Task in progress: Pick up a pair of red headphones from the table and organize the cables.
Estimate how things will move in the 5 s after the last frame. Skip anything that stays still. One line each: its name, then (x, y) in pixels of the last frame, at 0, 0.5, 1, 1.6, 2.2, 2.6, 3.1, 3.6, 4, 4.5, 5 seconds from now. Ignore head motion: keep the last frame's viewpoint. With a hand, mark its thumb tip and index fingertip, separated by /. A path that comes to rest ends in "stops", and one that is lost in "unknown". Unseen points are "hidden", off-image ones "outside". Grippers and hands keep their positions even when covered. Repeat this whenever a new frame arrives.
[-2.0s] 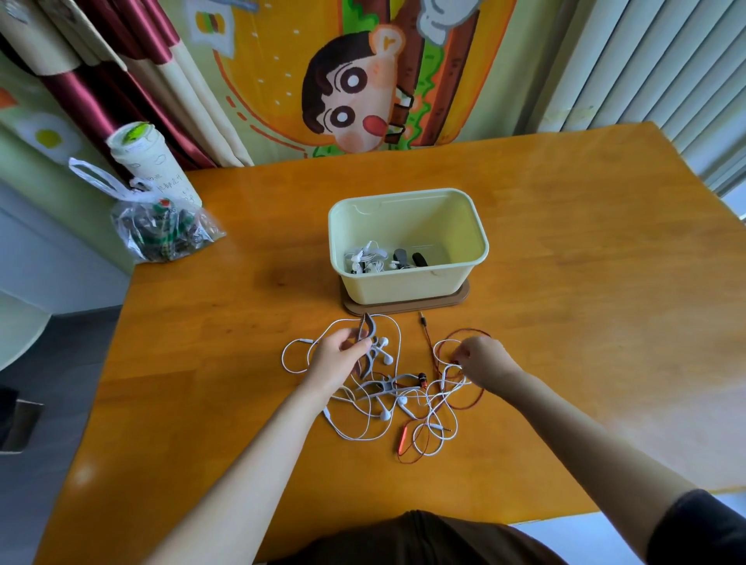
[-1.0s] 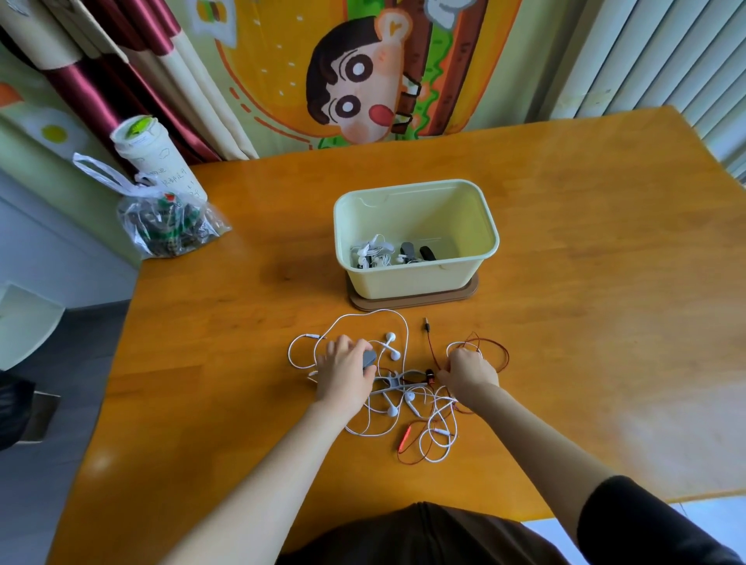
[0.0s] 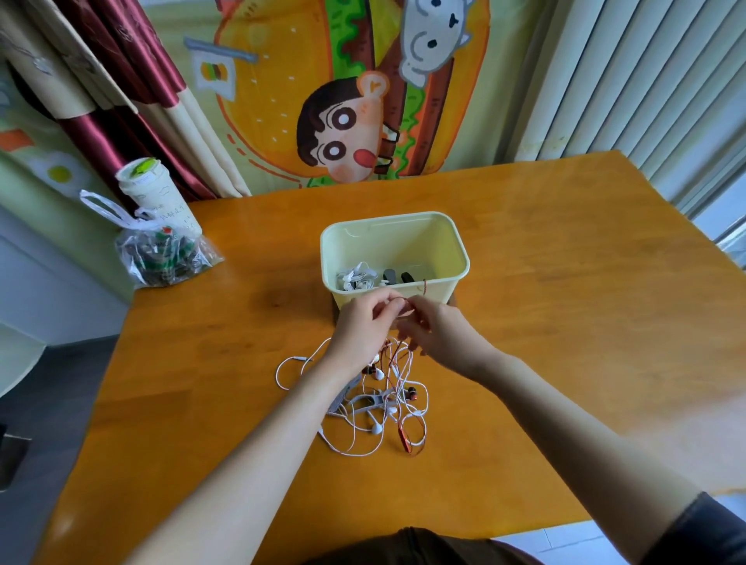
red earphones: (402, 344) (405, 307) (377, 317) (405, 349) (399, 356) (399, 351) (407, 379) (390, 371) (389, 360) (384, 365) (402, 351)
left hand: (399, 297)/(406, 305) (364, 331)/(374, 350) (387, 272)/(398, 285) (376, 352)/(380, 358) (379, 364)/(380, 366) (382, 389)/(373, 401) (420, 381)/(421, 401) (365, 327)/(356, 320) (378, 311)/(384, 312) (353, 370)/(357, 387) (400, 354)/(405, 358)
right hand: (401, 317)/(396, 316) (471, 217)/(451, 232) (383, 300)/(375, 269) (479, 311)/(472, 314) (408, 350)/(408, 357) (432, 325)/(428, 330) (403, 351)/(407, 387) (413, 348)/(412, 361) (399, 333)/(401, 339) (398, 338)/(390, 345) (416, 314)/(405, 314)

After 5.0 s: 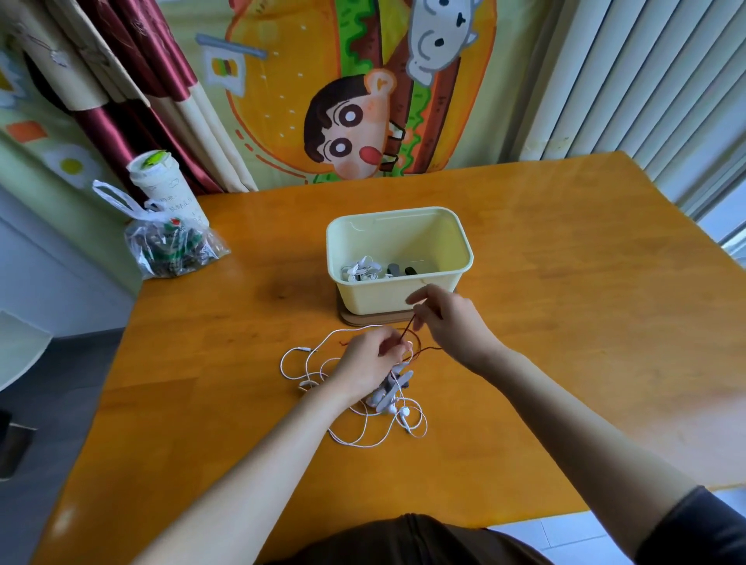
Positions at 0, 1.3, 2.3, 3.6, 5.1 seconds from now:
red earphones: (406, 340) (401, 349) (404, 337) (411, 345) (423, 347)
left hand: (403, 343)/(409, 346) (387, 327)/(390, 334) (390, 320)/(389, 324) (398, 326)/(405, 329) (389, 334)/(396, 330)
right hand: (420, 304)/(409, 303) (404, 327)/(404, 331) (402, 324)/(402, 323) (407, 332)/(414, 317) (423, 313)/(419, 325)

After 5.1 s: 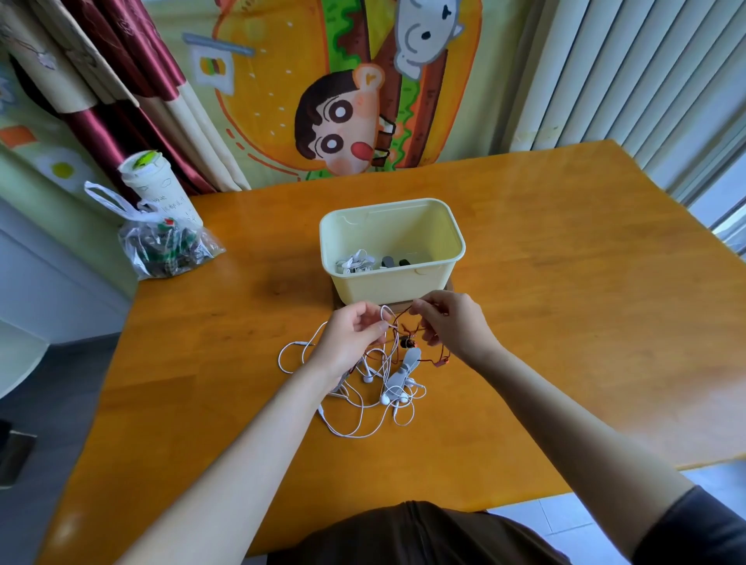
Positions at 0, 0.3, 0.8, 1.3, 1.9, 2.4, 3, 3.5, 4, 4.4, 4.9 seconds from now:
red earphones: (417, 334) (416, 336) (411, 336) (397, 343) (420, 333) (421, 327) (416, 324) (426, 321) (426, 312) (418, 335) (420, 328)
left hand: (384, 323)/(390, 318) (374, 319)/(381, 318) (355, 327)/(365, 327) (369, 315)/(384, 314) (342, 344)/(347, 335) (394, 322)/(400, 328) (353, 324)/(364, 335) (388, 314)/(393, 289) (375, 350)/(376, 358) (418, 322)/(418, 307) (378, 334)/(386, 347)
right hand: (416, 301)/(413, 313) (408, 311)/(403, 316) (414, 292)/(403, 293) (382, 333)/(382, 338) (416, 295)/(416, 307) (424, 282)/(419, 294) (421, 275)/(408, 293) (412, 274)/(399, 292) (444, 256)/(427, 275) (401, 297)/(397, 321) (438, 308)/(437, 308)

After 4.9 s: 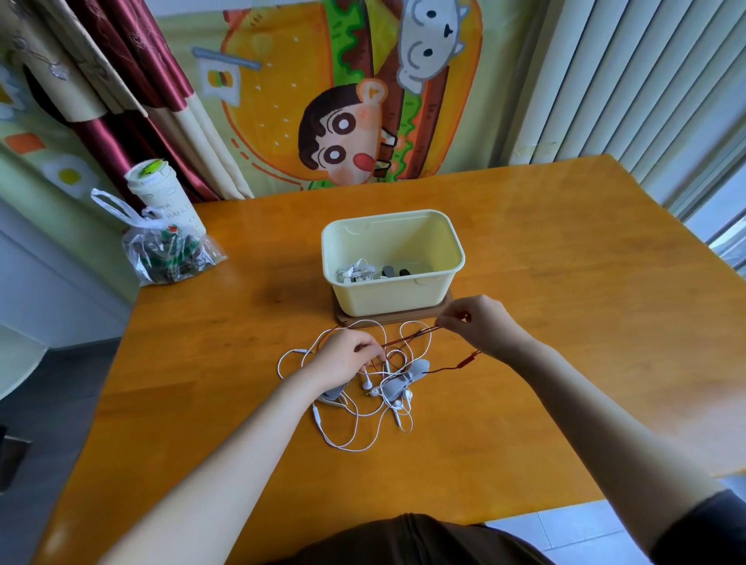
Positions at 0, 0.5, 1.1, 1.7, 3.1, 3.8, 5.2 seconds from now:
red earphones: (420, 338) (408, 341) (406, 332) (409, 339) (413, 346) (392, 343) (400, 348)
left hand: (378, 343)/(385, 357) (359, 362)/(375, 360) (401, 331)/(412, 338) (394, 352)/(404, 353) (403, 353)/(417, 349) (369, 337)/(369, 335) (407, 351)/(409, 360)
right hand: (437, 318)/(437, 318) (415, 313)/(423, 327) (395, 326)/(403, 334) (424, 304)/(426, 319) (409, 317)/(416, 341) stops

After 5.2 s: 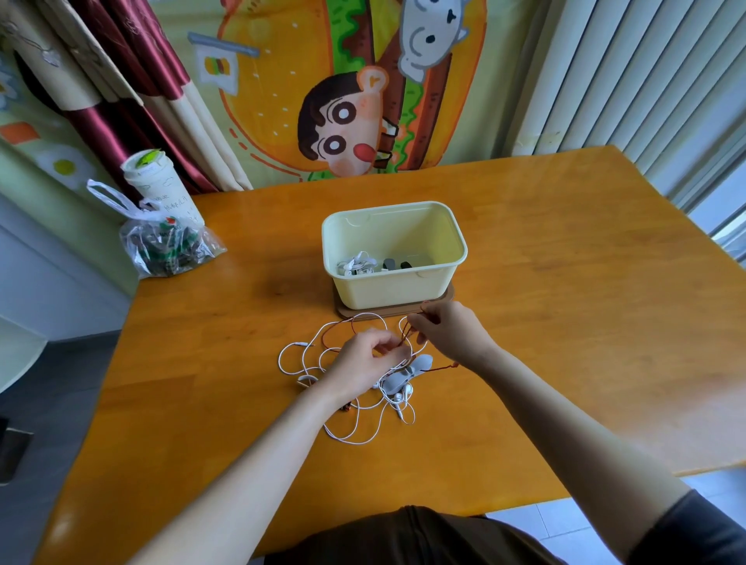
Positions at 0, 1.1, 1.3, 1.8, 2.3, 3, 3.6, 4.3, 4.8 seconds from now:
red earphones: (402, 341) (394, 340) (393, 341) (380, 343) (382, 331) (381, 313) (378, 296) (379, 301) (359, 307)
left hand: (409, 345)/(411, 353) (390, 337)/(391, 352) (379, 347)/(380, 349) (398, 355)/(380, 316) (351, 352)/(353, 334) (304, 296)/(321, 312) (376, 288)/(393, 292) (350, 280)/(372, 288) (338, 283)/(351, 293)
right hand: (411, 313)/(418, 335) (406, 311)/(412, 334) (404, 309)/(408, 328) (383, 326)/(389, 338) (400, 307)/(402, 317) (432, 310)/(434, 325) (380, 310)/(381, 315) (398, 236)/(403, 248) (382, 322)/(386, 330)

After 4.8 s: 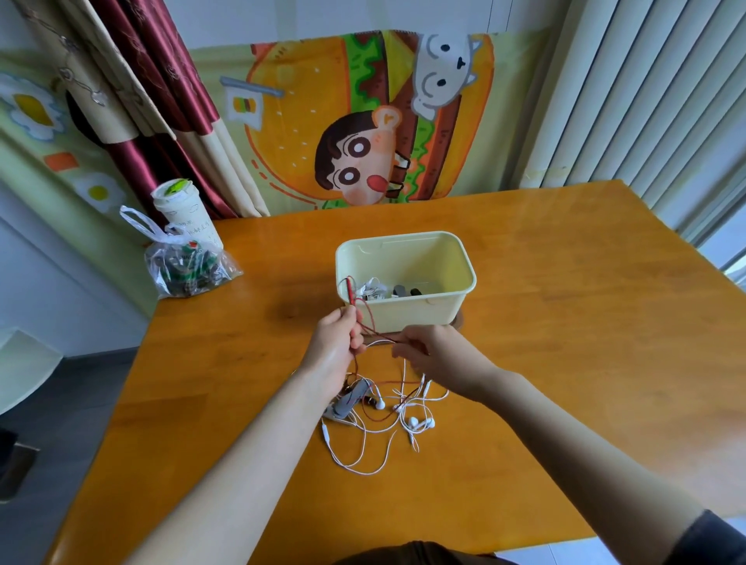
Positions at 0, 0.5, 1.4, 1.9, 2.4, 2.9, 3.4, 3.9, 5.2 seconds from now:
red earphones: (371, 332) (374, 326) (385, 346) (391, 339) (415, 368) (419, 387) (415, 386) (424, 391) (416, 375)
gray cable organizer clip: (351, 398) (351, 398) (351, 398) (351, 398) (351, 398) (354, 395) (356, 393) (366, 393) (394, 358)
left hand: (351, 308)/(363, 319) (327, 325)/(342, 334) (328, 326)/(347, 347) (355, 326)/(369, 334) (373, 342)/(380, 357) (376, 372)/(382, 386) (357, 370)/(358, 361) (358, 392)/(356, 396) (385, 362)/(396, 350)
right hand: (393, 348)/(396, 355) (460, 260)/(457, 270) (442, 335)/(445, 346) (444, 331)/(445, 321) (450, 323)/(440, 332) (439, 370)/(432, 333) (414, 359)/(411, 368) (427, 371)/(425, 381) (408, 359)/(410, 375)

